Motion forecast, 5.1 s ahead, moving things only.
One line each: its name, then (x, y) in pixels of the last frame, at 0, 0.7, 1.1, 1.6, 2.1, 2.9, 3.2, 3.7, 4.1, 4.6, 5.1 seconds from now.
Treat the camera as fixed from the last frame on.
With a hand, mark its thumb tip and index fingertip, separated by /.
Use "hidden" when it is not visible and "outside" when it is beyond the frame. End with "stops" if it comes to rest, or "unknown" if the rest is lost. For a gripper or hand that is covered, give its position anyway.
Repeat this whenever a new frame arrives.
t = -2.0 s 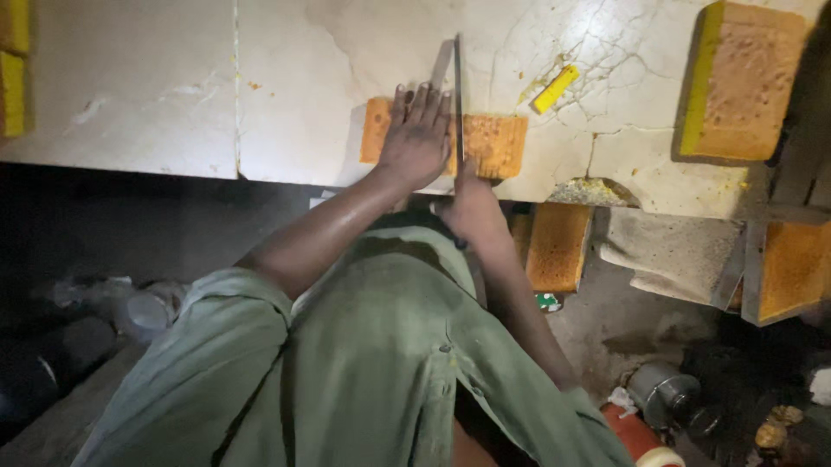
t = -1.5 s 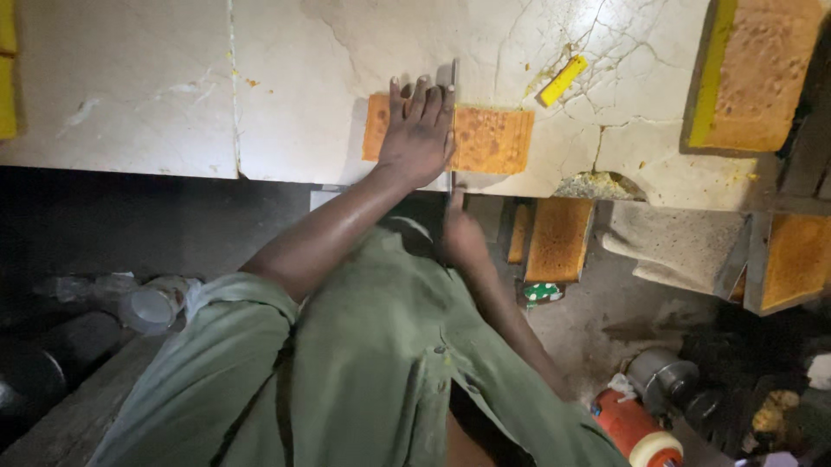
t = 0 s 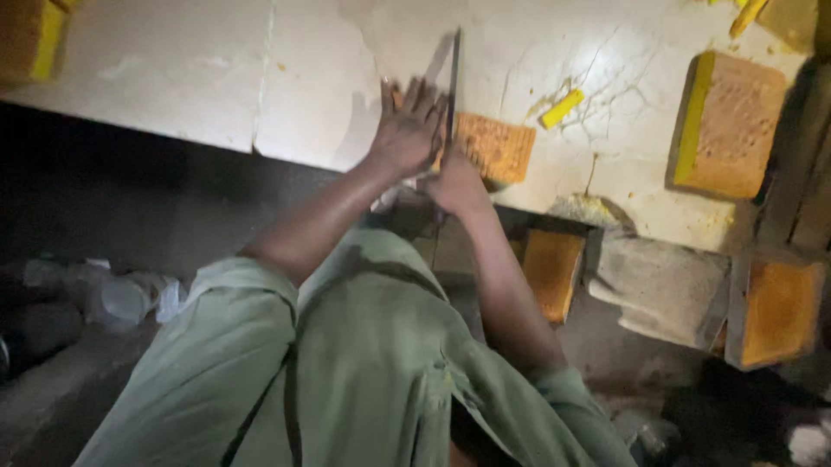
long knife: (451, 117) (449, 117) (438, 172) (439, 204) (434, 179) (425, 193) (428, 110) (425, 144) (425, 203) (416, 118) (417, 120)
left hand: (446, 132)/(443, 90) (443, 139)/(442, 96) (439, 147)/(439, 103) (434, 148)/(435, 104) (428, 144)/(430, 99) (425, 142)/(425, 95) (417, 133)/(420, 89) (416, 135)/(419, 91) (415, 138)/(418, 90) (408, 131)/(412, 86) (403, 129)/(409, 85)
right hand: (411, 183)/(445, 148) (419, 195)/(455, 153) (423, 239)/(449, 205) (403, 273)/(445, 229) (407, 247)/(445, 204) (409, 256)/(431, 221) (395, 187)/(433, 144) (400, 213)/(426, 186) (409, 247)/(421, 231) (382, 210)/(424, 162) (386, 196)/(423, 159)

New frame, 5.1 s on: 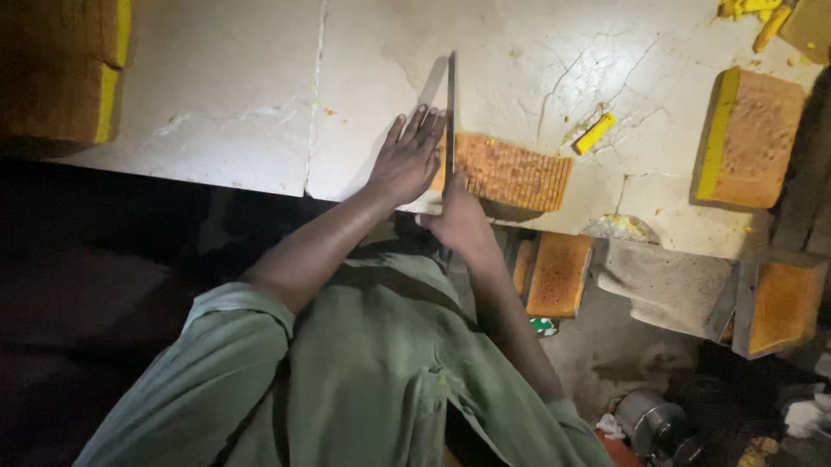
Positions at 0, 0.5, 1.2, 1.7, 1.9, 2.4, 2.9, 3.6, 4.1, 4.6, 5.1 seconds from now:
long knife: (449, 145) (437, 190) (437, 140) (425, 184) (439, 137) (566, 218) (555, 130) (535, 91) outside (432, 79) (716, 137)
orange-topped cake block: (493, 169) (491, 168) (494, 170) (494, 170) (502, 173) (502, 173) (512, 171) (467, 145) (308, 15) outside outside
thin yellow cake end slice: hidden hidden hidden hidden (410, 151) (262, 92) hidden hidden hidden hidden hidden
left hand: (437, 155)/(443, 113) (438, 159)/(440, 115) (426, 157)/(428, 117) (423, 161)/(426, 120) (411, 149)/(407, 109) (325, 95)/(292, 64) (456, 181)/(453, 129) (405, 180)/(384, 132) (261, 57)/outside (343, 133)/(311, 93) (386, 163)/(355, 126)
right hand: (421, 220)/(456, 182) (416, 243)/(439, 211) (408, 217)/(440, 186) (399, 256)/(422, 222) (414, 222)/(438, 198) (547, 263)/(562, 251) (552, 197)/(558, 185) (523, 166)/(526, 153) (388, 69)/(386, 49) (475, 123)/(477, 105) (655, 182)/(655, 186)

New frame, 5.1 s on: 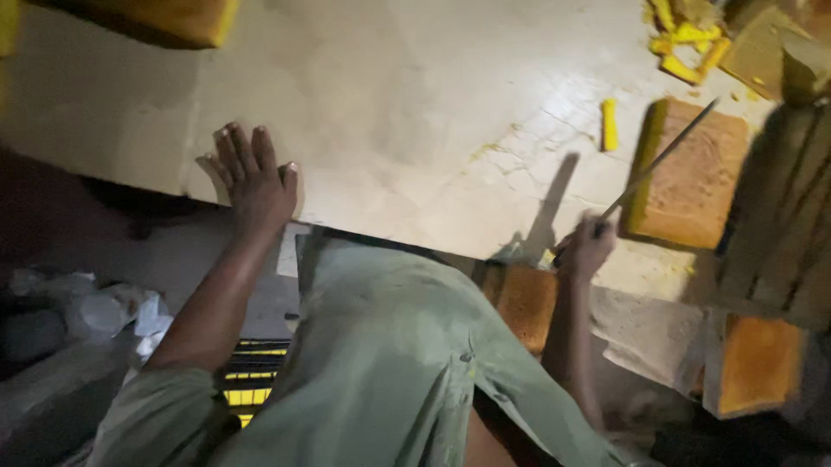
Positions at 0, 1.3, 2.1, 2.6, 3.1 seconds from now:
long knife: (649, 169) (597, 176) (464, 226) (451, 181) (440, 201)
orange-topped cake block: (665, 169) (513, 182) (392, 181) (366, 187) (367, 187)
left hand: (302, 172)/(268, 132) (476, 151)/(470, 110) (428, 226)/(454, 162) (439, 205)/(447, 165) (432, 211)/(440, 169)
right hand: (589, 213)/(590, 217) (542, 236)/(551, 224) (443, 279)/(455, 267) (436, 243)/(457, 220) (409, 273)/(435, 253)

